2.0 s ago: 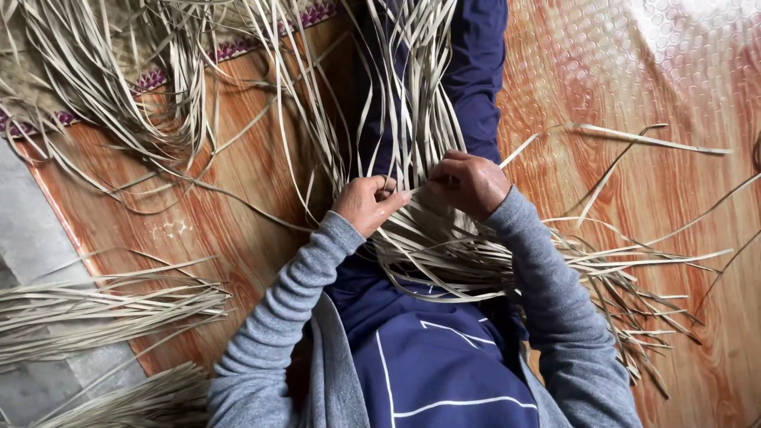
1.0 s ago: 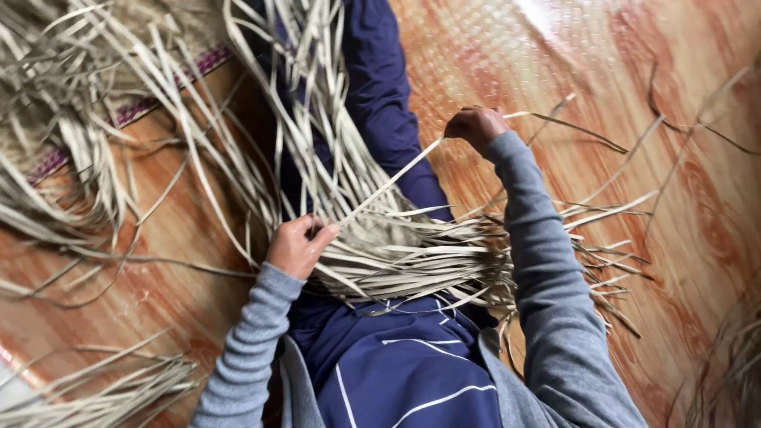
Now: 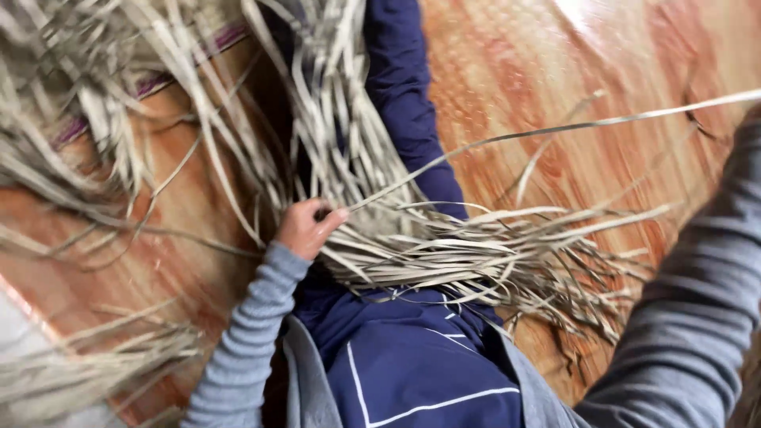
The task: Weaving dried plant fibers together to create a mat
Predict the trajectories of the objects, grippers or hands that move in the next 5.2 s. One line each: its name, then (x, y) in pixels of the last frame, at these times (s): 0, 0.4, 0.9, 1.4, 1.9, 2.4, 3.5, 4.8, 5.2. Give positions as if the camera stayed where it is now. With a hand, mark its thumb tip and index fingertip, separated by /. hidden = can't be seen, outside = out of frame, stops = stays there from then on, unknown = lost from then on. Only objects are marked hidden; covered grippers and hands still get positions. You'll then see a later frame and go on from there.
partly woven fiber mat: (378, 221) (375, 228) (360, 234) (359, 236) (368, 231) (358, 236) (361, 235) (366, 233) (367, 227)
long single fiber strip: (529, 132) (460, 139) (445, 140) (446, 136) (449, 135) (447, 134) (453, 134) stops
left hand: (345, 215)/(331, 224) (349, 214)/(337, 219) (346, 212)/(335, 222) (346, 211)/(335, 219) (350, 213)/(335, 219) (343, 206)/(332, 222) (357, 201)/(341, 212) (358, 198)/(341, 212) (357, 190)/(347, 208)

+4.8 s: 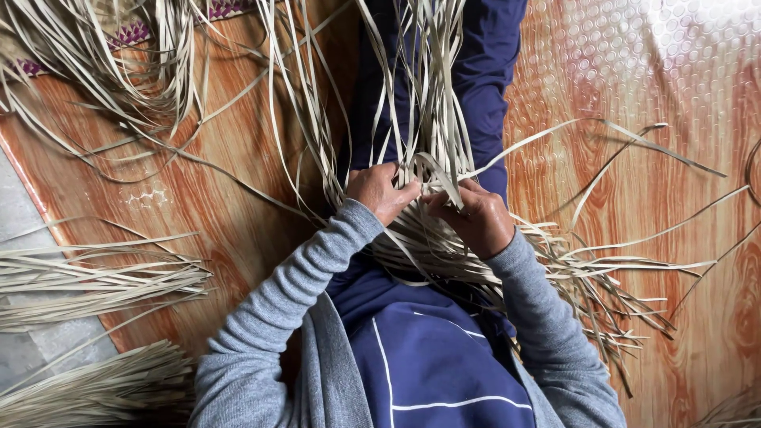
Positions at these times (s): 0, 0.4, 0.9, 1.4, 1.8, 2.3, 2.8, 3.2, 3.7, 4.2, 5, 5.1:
partly woven fiber mat: (422, 219) (430, 213) (428, 220) (437, 217) (439, 215) (440, 215) (430, 215) (429, 215) (438, 213) (432, 216) (440, 216) (439, 216)
left hand: (421, 182)/(397, 192) (424, 174)/(403, 189) (430, 183)/(410, 197) (430, 191)/(411, 196) (428, 187)/(399, 196) (429, 185)/(401, 193) (422, 179)/(409, 190) (426, 181)/(409, 188) (426, 184)/(415, 190) (429, 184)/(416, 191) (435, 189)/(412, 194) (435, 188)/(407, 196)
right hand: (429, 212)/(433, 208) (452, 224)/(463, 210) (438, 212)/(451, 213) (449, 175)/(445, 170) (441, 169)/(460, 176) (430, 166)/(443, 157) (434, 206)/(442, 202) (435, 208)/(442, 203) (527, 234)/(533, 228) (436, 208)/(462, 214) (446, 169)/(460, 167) (436, 171)/(461, 177)

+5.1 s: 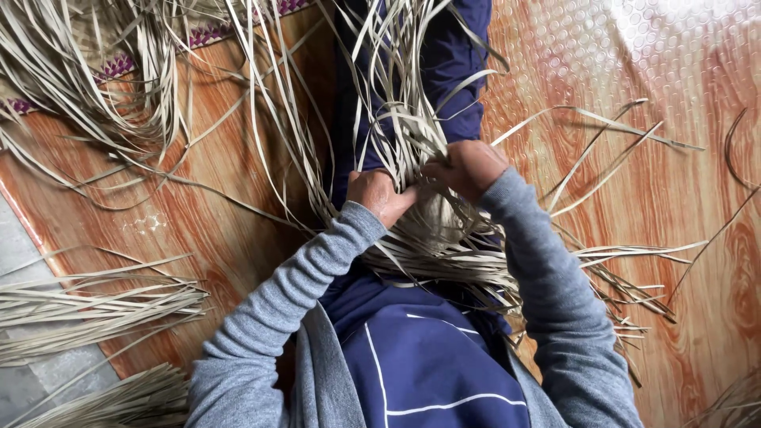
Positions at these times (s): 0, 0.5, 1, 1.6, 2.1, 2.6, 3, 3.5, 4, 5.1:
left hand: (422, 189)/(396, 200) (422, 182)/(405, 189) (421, 180)/(401, 189) (430, 181)/(410, 190) (431, 186)/(409, 194) (428, 189)/(402, 193) (428, 185)/(403, 190) (428, 181)/(412, 189) (436, 186)/(419, 190) (437, 189)/(409, 189)
right hand: (421, 172)/(447, 176) (428, 202)/(437, 197) (446, 219)/(471, 216) (432, 205)/(443, 206) (434, 170)/(441, 158) (415, 171)/(428, 165) (438, 205)/(440, 201) (449, 222)/(455, 210) (439, 210)/(450, 202) (434, 166)/(452, 175)

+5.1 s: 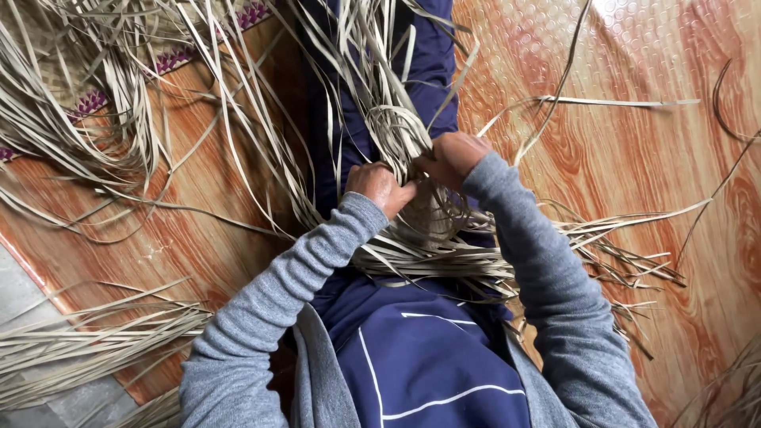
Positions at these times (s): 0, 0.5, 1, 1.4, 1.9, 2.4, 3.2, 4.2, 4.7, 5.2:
partly woven fiber mat: (422, 214) (421, 213) (419, 214) (422, 214) (427, 214) (428, 214) (427, 214) (420, 208) (415, 199) (408, 214)
long single fiber strip: (499, 114) (501, 115) (503, 118) (504, 120) (507, 121) (506, 116) (506, 119) (516, 110) (507, 104) (497, 112)
left hand: (423, 186)/(397, 189) (418, 176)/(404, 188) (417, 172)/(410, 186) (425, 180)/(412, 182) (433, 177)/(409, 182) (430, 180)/(407, 181) (427, 176)/(412, 181) (432, 169)/(417, 169) (389, 82)/(385, 76) outside
right hand: (418, 164)/(439, 170) (436, 201)/(438, 193) (439, 208)/(447, 200) (436, 201)/(439, 201) (440, 182)/(443, 184) (430, 162)/(445, 163) (437, 198)/(442, 193) (407, 236)/(436, 163) (445, 234)/(440, 195) (439, 251)/(450, 207)

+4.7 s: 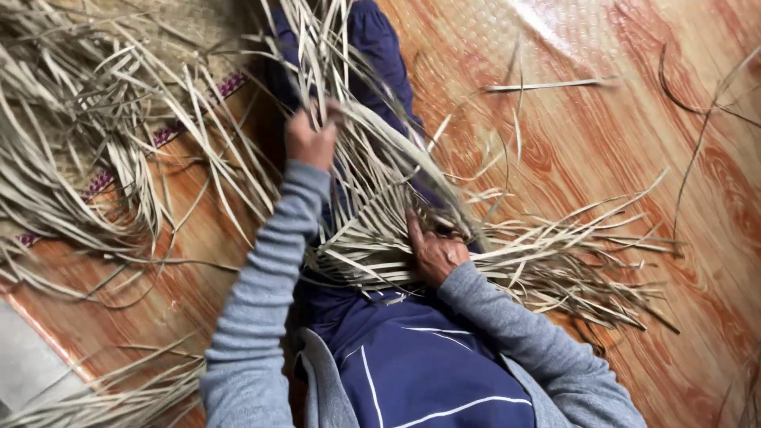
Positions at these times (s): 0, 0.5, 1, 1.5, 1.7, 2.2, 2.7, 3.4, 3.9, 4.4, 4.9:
partly woven fiber mat: (386, 216) (377, 229) (373, 231) (377, 231) (377, 229) (393, 227) (385, 230) (389, 228) stops
long single fiber strip: (449, 117) (442, 125) (442, 125) (439, 117) (445, 120) (447, 114) (455, 116) (474, 139) (442, 122) (441, 125) (456, 125)
left hand: (340, 117)/(336, 112) outside/(39, 16) (229, 84)/(189, 77) (383, 182)/(375, 182) (385, 187)/(381, 187) (386, 190)/(383, 190) (383, 197)/(381, 200) (392, 192)/(383, 193) (388, 197)/(387, 194) (389, 195)/(389, 194) (396, 193)/(386, 199)
right hand: (425, 246)/(412, 210) (421, 263)/(423, 219) (488, 306)/(498, 239) (395, 204)/(401, 200) (394, 210)/(402, 204) (400, 186)/(399, 186) (391, 120)/(388, 123) (403, 192)/(408, 192) (388, 183)/(388, 177) (405, 211)/(411, 206) (441, 236)/(452, 226)

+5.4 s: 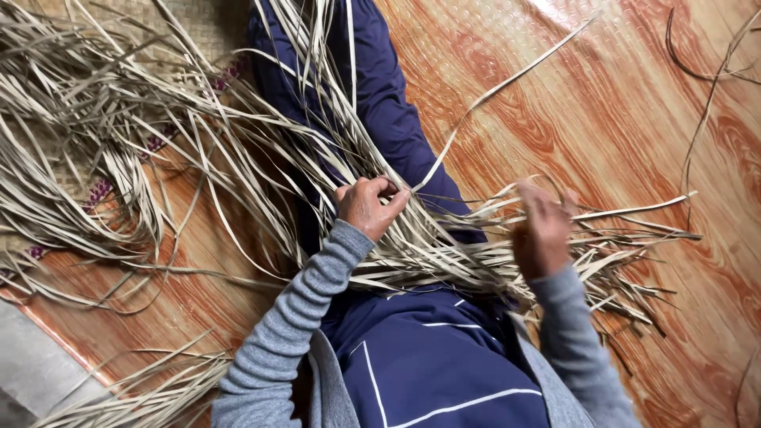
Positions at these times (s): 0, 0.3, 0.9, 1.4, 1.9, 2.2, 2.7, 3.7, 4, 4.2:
partly woven fiber mat: (404, 226) (400, 228) (395, 233) (393, 233) (388, 227) (400, 226) (420, 204) (355, 222) (361, 218) (364, 220)
long single fiber strip: (471, 108) (441, 107) (445, 69) (401, 99) hidden hidden hidden hidden hidden hidden
left hand: (408, 191)/(397, 197) (407, 196)/(398, 197) (417, 207)/(407, 203) (406, 174)/(394, 188) (217, 18)/(149, 7) (421, 171)/(384, 171) (404, 151)/(391, 175) (323, 235)/(318, 238) (333, 237)/(321, 238) (331, 235)/(322, 237)
right hand: (521, 215)/(519, 184) (413, 214)/(416, 192) (418, 204)/(422, 197) (409, 216)/(411, 209) (428, 216)/(434, 189) (431, 248)/(437, 210) (547, 303)/(545, 291) (363, 267)/(345, 244) (365, 259)/(353, 245) (367, 257)/(355, 246)

